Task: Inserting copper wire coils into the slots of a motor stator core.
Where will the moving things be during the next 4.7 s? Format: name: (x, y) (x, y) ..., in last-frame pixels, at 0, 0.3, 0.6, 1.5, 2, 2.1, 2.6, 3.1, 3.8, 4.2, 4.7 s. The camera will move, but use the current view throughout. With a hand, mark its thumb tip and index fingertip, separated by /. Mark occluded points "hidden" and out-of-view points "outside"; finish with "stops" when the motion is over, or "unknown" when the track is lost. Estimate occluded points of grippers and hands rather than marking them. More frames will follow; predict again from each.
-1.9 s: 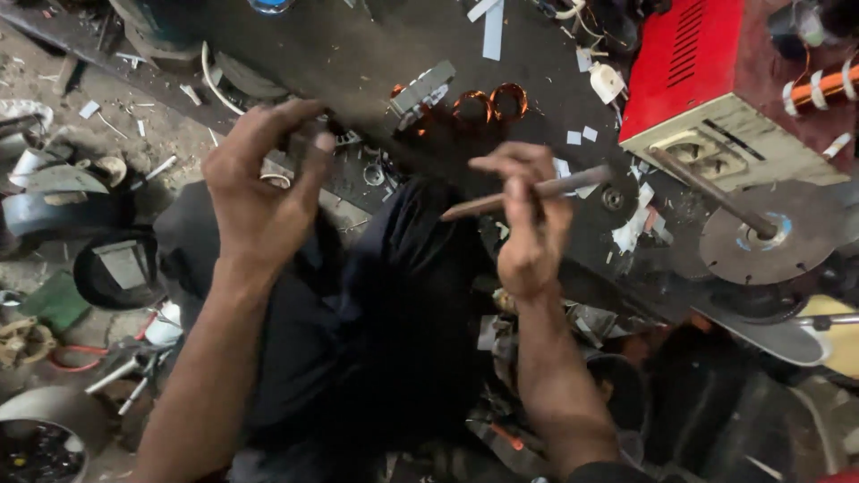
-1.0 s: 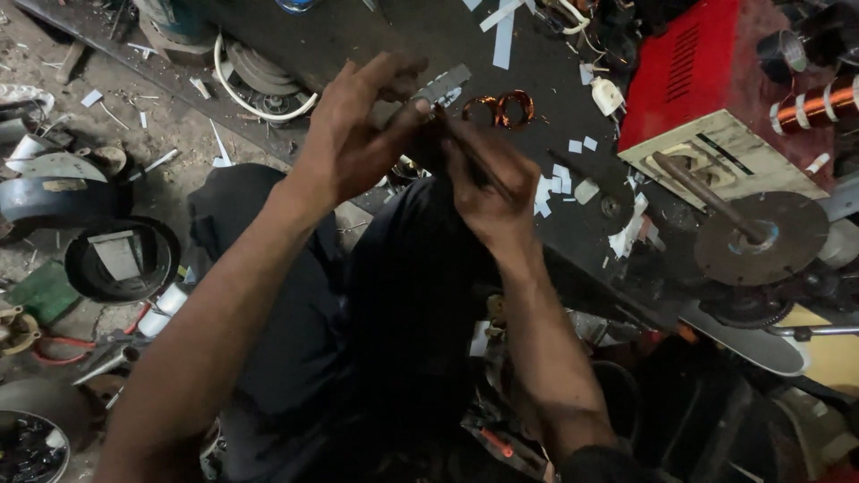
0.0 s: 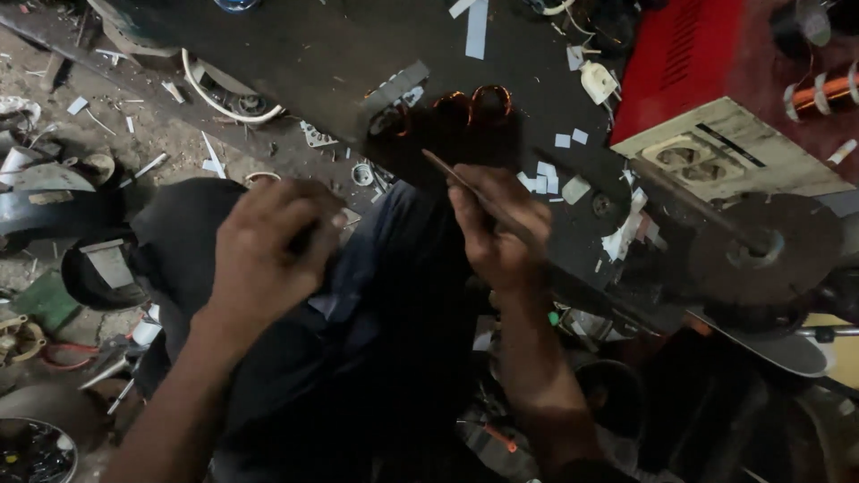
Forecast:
flat pointed stick tool: (483, 199) (483, 195) (500, 208) (457, 146) (456, 134) (450, 139) (453, 155) (445, 160) (475, 154) (461, 133) (451, 143)
left hand: (337, 213)/(340, 214) (367, 244)/(363, 245) (342, 261)/(339, 256) (383, 102)/(378, 56) (382, 101)/(384, 67) (386, 97)/(384, 66) (383, 108)/(390, 73) (382, 109)/(388, 72) stops
right hand: (457, 186)/(455, 172) (455, 173)/(451, 168) (466, 188)/(470, 178) (433, 134)/(422, 113) (422, 129)/(413, 108) (420, 131)/(414, 111) (423, 143)/(415, 123) (413, 160)/(413, 134) (429, 147)/(429, 131) (416, 129)/(420, 129) (409, 144)/(420, 138)

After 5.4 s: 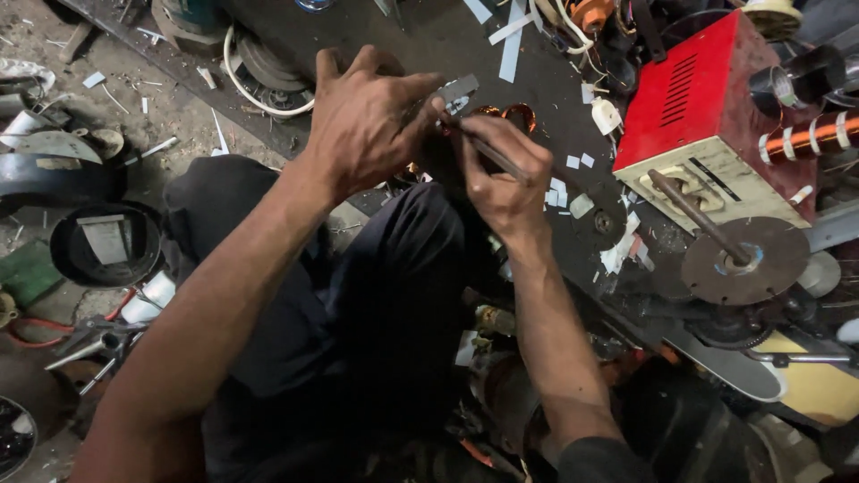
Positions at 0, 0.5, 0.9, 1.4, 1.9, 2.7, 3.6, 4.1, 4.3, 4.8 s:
flat pointed stick tool: (489, 150) (476, 159) (471, 167) (509, 158) (469, 180) (494, 169) (478, 167) (465, 181) (478, 182) (493, 174)
left hand: (442, 101)/(439, 79) (442, 95)/(444, 73) (444, 94)/(435, 68) (446, 102)/(446, 69) (445, 107)/(452, 68) (444, 105)/(454, 74) (444, 108)/(447, 47) (445, 105)/(448, 59) (444, 102)/(447, 57) (443, 101)/(444, 52)
right hand: (463, 140)/(462, 122) (460, 141)/(462, 130) (456, 162)/(467, 141) (485, 134)/(485, 123) (460, 168)/(464, 146) (468, 142)/(467, 133) (466, 140)/(463, 129) (455, 162)/(457, 144) (459, 150)/(462, 151) (472, 142)/(471, 135)

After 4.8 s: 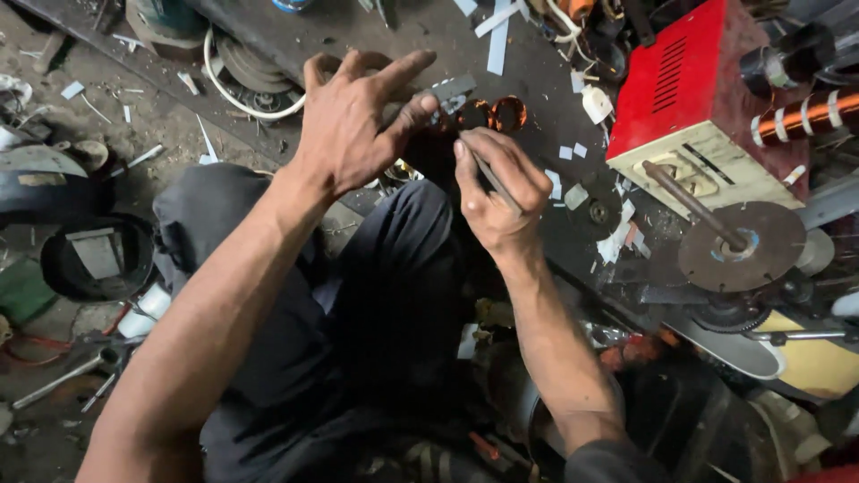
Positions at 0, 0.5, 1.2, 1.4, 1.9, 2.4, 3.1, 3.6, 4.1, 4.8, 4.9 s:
flat pointed stick tool: (487, 172) (489, 169) (486, 165) (494, 170) (496, 171) (498, 170) (486, 179) (465, 190) (481, 182) (467, 169) (467, 173)
left hand: (433, 102)/(431, 49) (432, 104)/(430, 52) (432, 102)/(436, 51) (433, 105)/(437, 49) (434, 102)/(431, 40) (434, 103)/(433, 46) (434, 105)/(429, 53) (433, 100)/(421, 53) (436, 102)/(421, 64) (433, 103)/(432, 59) (435, 104)/(434, 62)
right hand: (465, 140)/(463, 133) (464, 136)/(463, 128) (463, 141)/(460, 131) (467, 142)/(465, 133) (463, 144)/(464, 137) (466, 142)/(467, 139) (464, 149)/(464, 145) (452, 156)/(453, 153) (464, 156)/(464, 150) (452, 149)/(455, 132) (455, 150)/(455, 135)

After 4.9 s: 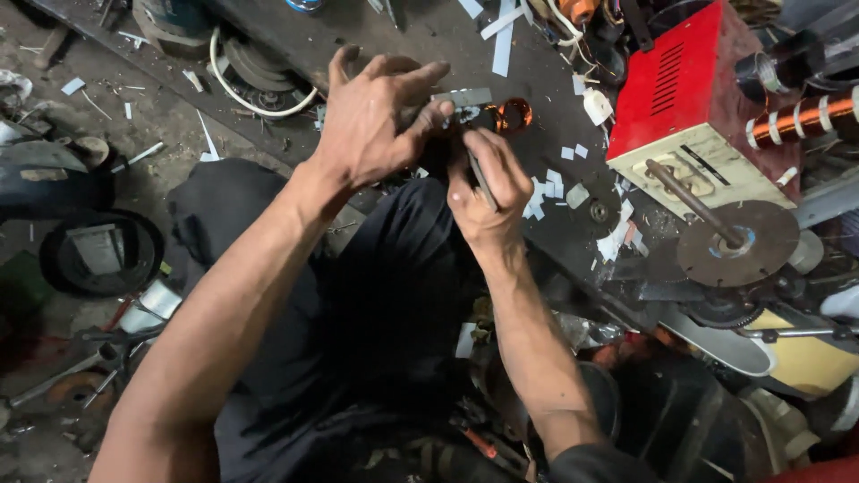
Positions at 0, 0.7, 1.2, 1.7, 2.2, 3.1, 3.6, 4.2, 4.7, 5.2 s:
flat pointed stick tool: (478, 173) (481, 178) (493, 185) (485, 177) (484, 181) (476, 178) (492, 172) stops
left hand: (450, 106)/(446, 65) (451, 109)/(453, 79) (455, 112)/(452, 80) (450, 111)/(451, 77) (436, 83)/(477, 75) (421, 100)/(473, 99) (419, 97)/(474, 100) (422, 97)/(475, 97) (421, 96)/(472, 101) (451, 101)/(460, 79)

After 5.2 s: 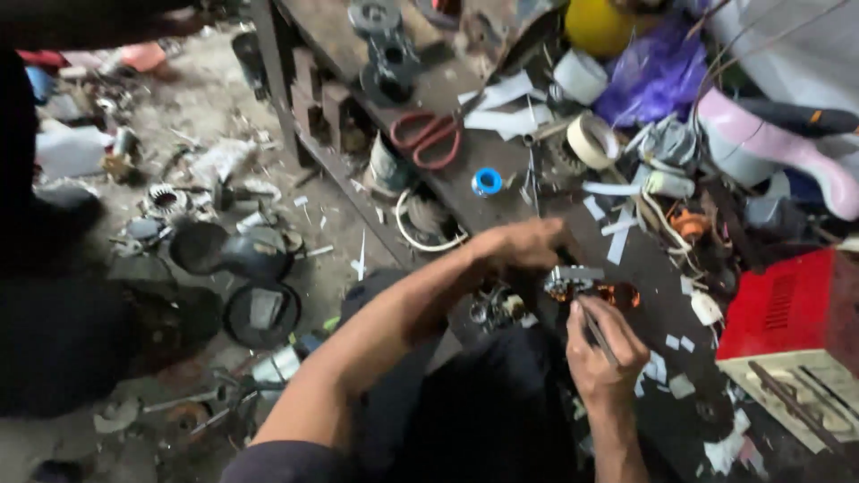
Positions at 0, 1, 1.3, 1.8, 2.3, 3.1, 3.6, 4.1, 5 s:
flat pointed stick tool: (596, 331) (593, 331) (603, 333) (600, 336) (597, 336) (584, 335) (572, 344) (588, 335) (559, 334)
left hand: (569, 266)/(578, 252) (557, 264)/(575, 259) (551, 261)/(589, 274) (551, 262)/(592, 273) (558, 266)/(581, 259) (545, 263)/(588, 271) (543, 262)/(582, 268) (544, 264)/(584, 272) (564, 269)/(563, 252)
right hand: (579, 302)/(581, 298) (580, 298)/(579, 296) (587, 304)/(588, 300) (584, 310)/(586, 306) (579, 306)/(579, 302) (578, 315)/(579, 310) (566, 318)/(567, 315) (577, 315)/(578, 310) (566, 311)/(576, 300)

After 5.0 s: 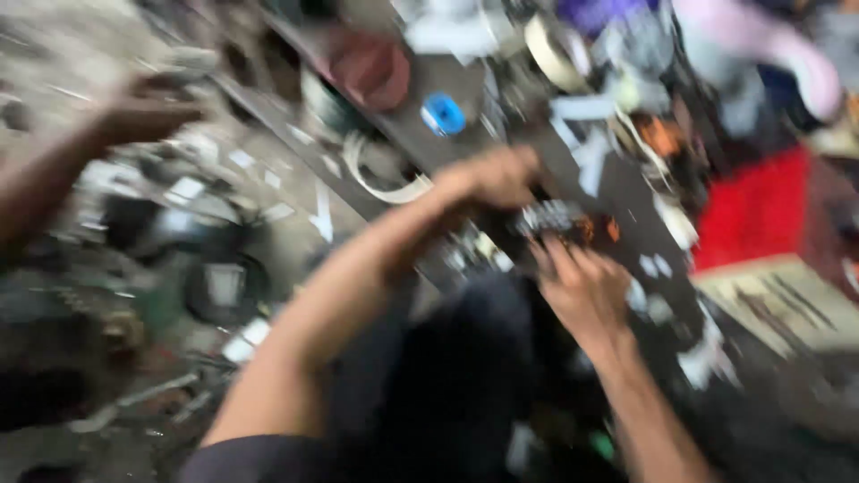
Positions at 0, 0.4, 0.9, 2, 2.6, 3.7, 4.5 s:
flat pointed stick tool: (532, 275) (521, 275) (529, 277) (530, 290) hidden (499, 418) (506, 392)
left hand: (533, 205)/(530, 186) (534, 208)/(559, 205) (538, 206)/(564, 206) (442, 238)/(462, 225) (427, 275)/(432, 275) (426, 284)/(436, 280) (436, 277)/(443, 273)
right hand: (538, 250)/(548, 238) (536, 254)/(539, 245) (549, 255)/(544, 251) (533, 259)/(539, 245) (439, 444)/(436, 431) (467, 410)/(471, 417) (480, 383)/(476, 369)

